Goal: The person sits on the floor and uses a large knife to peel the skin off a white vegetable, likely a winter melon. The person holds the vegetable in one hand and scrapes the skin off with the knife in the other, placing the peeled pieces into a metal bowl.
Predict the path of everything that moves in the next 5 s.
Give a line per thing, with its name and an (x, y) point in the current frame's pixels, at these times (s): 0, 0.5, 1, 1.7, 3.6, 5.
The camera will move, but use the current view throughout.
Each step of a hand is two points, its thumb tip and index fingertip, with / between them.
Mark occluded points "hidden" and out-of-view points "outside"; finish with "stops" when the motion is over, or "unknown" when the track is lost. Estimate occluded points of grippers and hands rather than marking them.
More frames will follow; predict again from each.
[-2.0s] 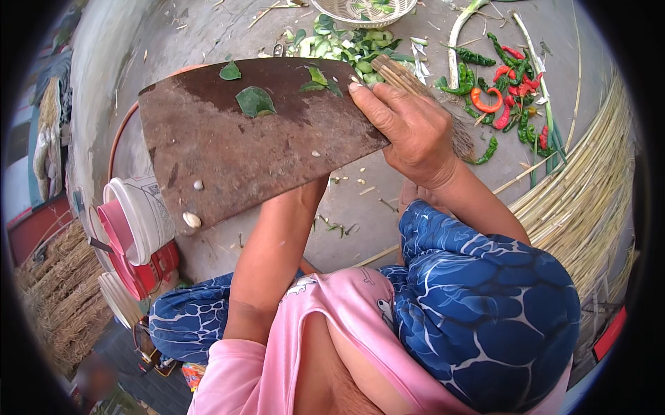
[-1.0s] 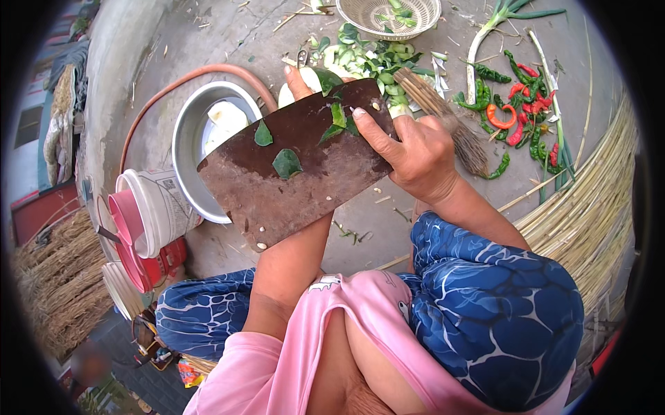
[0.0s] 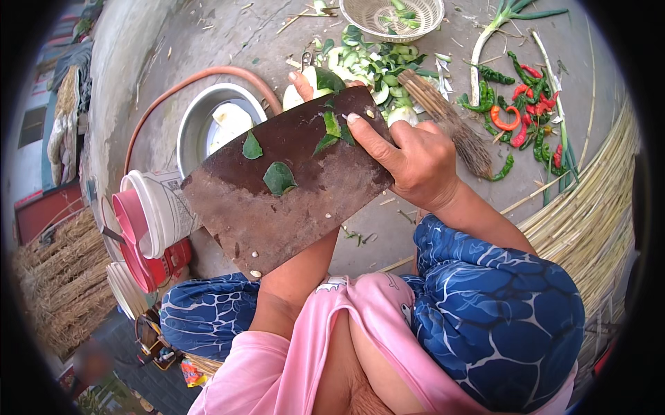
large rusty cleaver: (291, 176) (335, 105) (288, 186) (292, 200) (295, 176) (355, 76)
green-skinned winter melon piece: (322, 83) (321, 89) (319, 94) (323, 98) (323, 88) (361, 132)
left hand: (290, 95)/(336, 81) (289, 82)/(328, 69) (294, 97)/(330, 86) (287, 95)/(337, 94) (296, 87)/(328, 86) (327, 72)/(364, 77)
right hand: (384, 149)/(351, 121) (412, 135)/(390, 95) (371, 166)/(353, 123) (373, 176)/(349, 144) (378, 159)/(367, 115) (409, 130)/(400, 92)

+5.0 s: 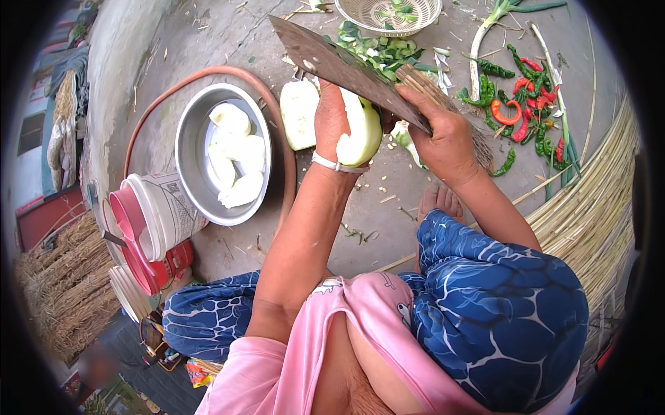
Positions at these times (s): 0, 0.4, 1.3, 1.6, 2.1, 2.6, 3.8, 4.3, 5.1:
large rusty cleaver: (348, 73) (290, 187) (306, 201) (311, 192) (303, 174) (310, 183) (304, 189) (309, 176) (308, 158)
green-skinned winter melon piece: (356, 130) (335, 88) (337, 106) (336, 101) (338, 91) (335, 96) (329, 100) (338, 88) (331, 79)
left hand: (319, 70)/(358, 74) (312, 73)/(352, 86) (312, 85)/(361, 83) (310, 81)/(357, 83) (304, 78)/(359, 76) (302, 82)/(342, 81) (297, 85)/(345, 79) (297, 76)/(350, 68) (298, 71)/(338, 60)
right hand: (406, 126)/(395, 88) (392, 166)/(359, 130) (392, 174)/(360, 150) (396, 157)/(366, 134) (408, 156)/(379, 122) (394, 164)/(368, 131) (395, 160)/(365, 131) (407, 160)/(380, 123) (402, 148)/(379, 111)

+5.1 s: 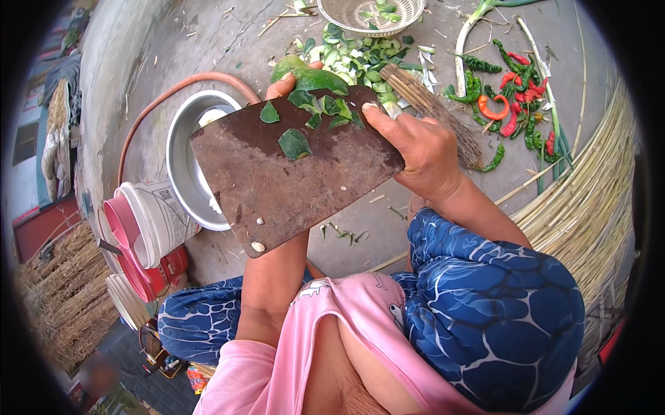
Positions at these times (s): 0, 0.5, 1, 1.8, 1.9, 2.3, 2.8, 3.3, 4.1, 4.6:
large rusty cleaver: (294, 161) (291, 172) (324, 107) (307, 164) (312, 143) (301, 173) (304, 178) (320, 142) (357, 113) (308, 187)
green-skinned winter melon piece: (315, 82) (310, 85) (315, 87) (322, 91) (317, 79) (326, 88) (323, 90) (322, 79) (311, 134) (314, 100)
left hand: (282, 76)/(321, 63) (276, 77)/(305, 66) (287, 79)/(317, 69) (285, 86)/(322, 77) (280, 89)/(318, 74) (294, 79)/(332, 73) (295, 84)/(332, 75) (292, 88)/(321, 80) (284, 90)/(308, 77) (289, 85)/(316, 80)
right hand: (387, 147)/(361, 111) (389, 155)/(363, 116) (409, 128)/(384, 91) (397, 147)/(372, 113) (404, 138)/(383, 102) (403, 158)/(371, 123) (399, 159)/(370, 127) (409, 146)/(381, 111) (427, 141)/(410, 108) (394, 156)/(365, 134)

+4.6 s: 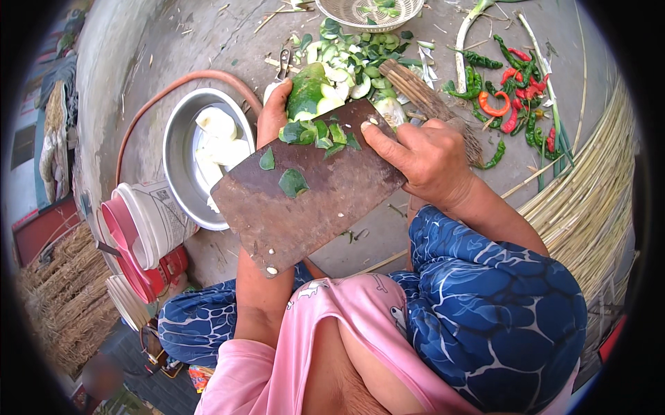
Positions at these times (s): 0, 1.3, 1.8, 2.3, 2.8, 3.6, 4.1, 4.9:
large rusty cleaver: (309, 185) (311, 182) (314, 165) (315, 191) (350, 120) (315, 173) (310, 191) (323, 168)
green-skinned winter melon piece: (315, 96) (329, 92) (332, 85) (334, 98) (348, 72) (331, 90) stops
left hand: (289, 81)/(316, 76) (305, 84)/(337, 75) (301, 75)/(338, 74) (304, 79)/(328, 82) (303, 85)/(329, 74) (294, 81)/(352, 80) (305, 82)/(350, 75) (304, 82)/(341, 77)
right hand: (396, 153)/(367, 132) (401, 153)/(373, 128) (414, 155)/(384, 122) (399, 164)/(372, 143) (428, 137)/(405, 103) (410, 157)/(381, 127) (398, 157)/(370, 137) (394, 144)/(382, 109)

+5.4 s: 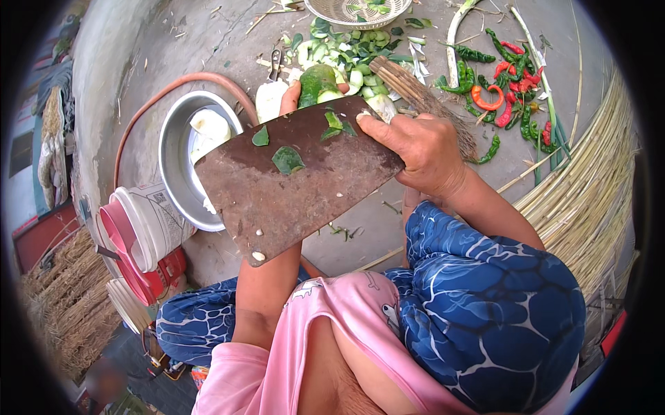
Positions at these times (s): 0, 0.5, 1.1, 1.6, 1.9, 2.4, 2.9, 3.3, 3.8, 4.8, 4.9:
large rusty cleaver: (298, 174) (329, 94) (293, 200) (303, 177) (299, 164) (298, 184) (310, 139) (293, 201) (333, 88) (305, 132) (297, 160)
green-skinned winter melon piece: (319, 86) (341, 145) (316, 101) (316, 96) (314, 88) (324, 90) (326, 75) (321, 100) (347, 144) (315, 91) (311, 85)
left hand: (286, 88)/(326, 77) (295, 88)/(342, 82) (286, 84)/(336, 91) (284, 91)/(327, 86) (280, 94)/(321, 85) (284, 96)/(330, 88) (300, 100)/(348, 92) (274, 110)/(317, 103) (317, 90)/(365, 98) (296, 103)/(324, 85) (284, 108)/(316, 91)
right hand: (394, 148)/(361, 116) (405, 117)/(387, 84) (379, 165)/(350, 144) (392, 141)/(365, 116) (402, 149)/(369, 114) (386, 150)/(357, 127) (407, 135)/(379, 101) (382, 163)/(353, 141) (411, 117)/(391, 84) (396, 134)/(367, 104) (395, 145)/(365, 115)

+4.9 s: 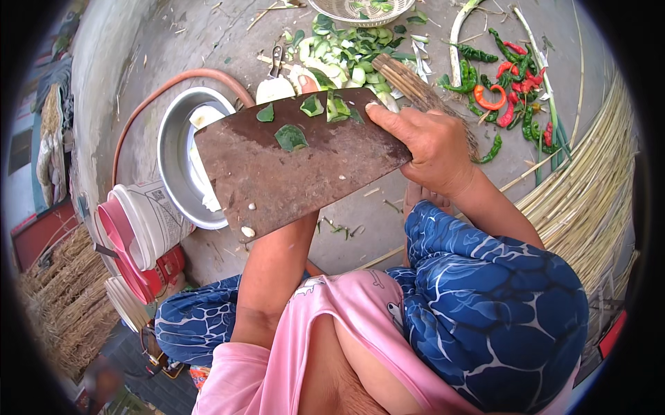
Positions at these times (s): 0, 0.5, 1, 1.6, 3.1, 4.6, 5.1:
large rusty cleaver: (298, 158) (311, 127) (305, 137) (306, 140) (318, 90) (318, 79) (291, 128)
green-skinned winter melon piece: (314, 81) (342, 165) (321, 79) (333, 76) (363, 144) (352, 125) hidden
left hand: (285, 104)/(318, 88) (302, 92)/(350, 100) (312, 110)/(332, 88) (304, 117)/(327, 97) (364, 123)/(373, 94) (371, 136)/(364, 105) (355, 128)/(351, 108)
right hand: (398, 144)/(369, 112) (393, 126)/(372, 95) (390, 139)/(373, 107) (401, 143)/(374, 108) (397, 117)/(386, 83) (396, 111)/(378, 77) (382, 126)/(360, 95)

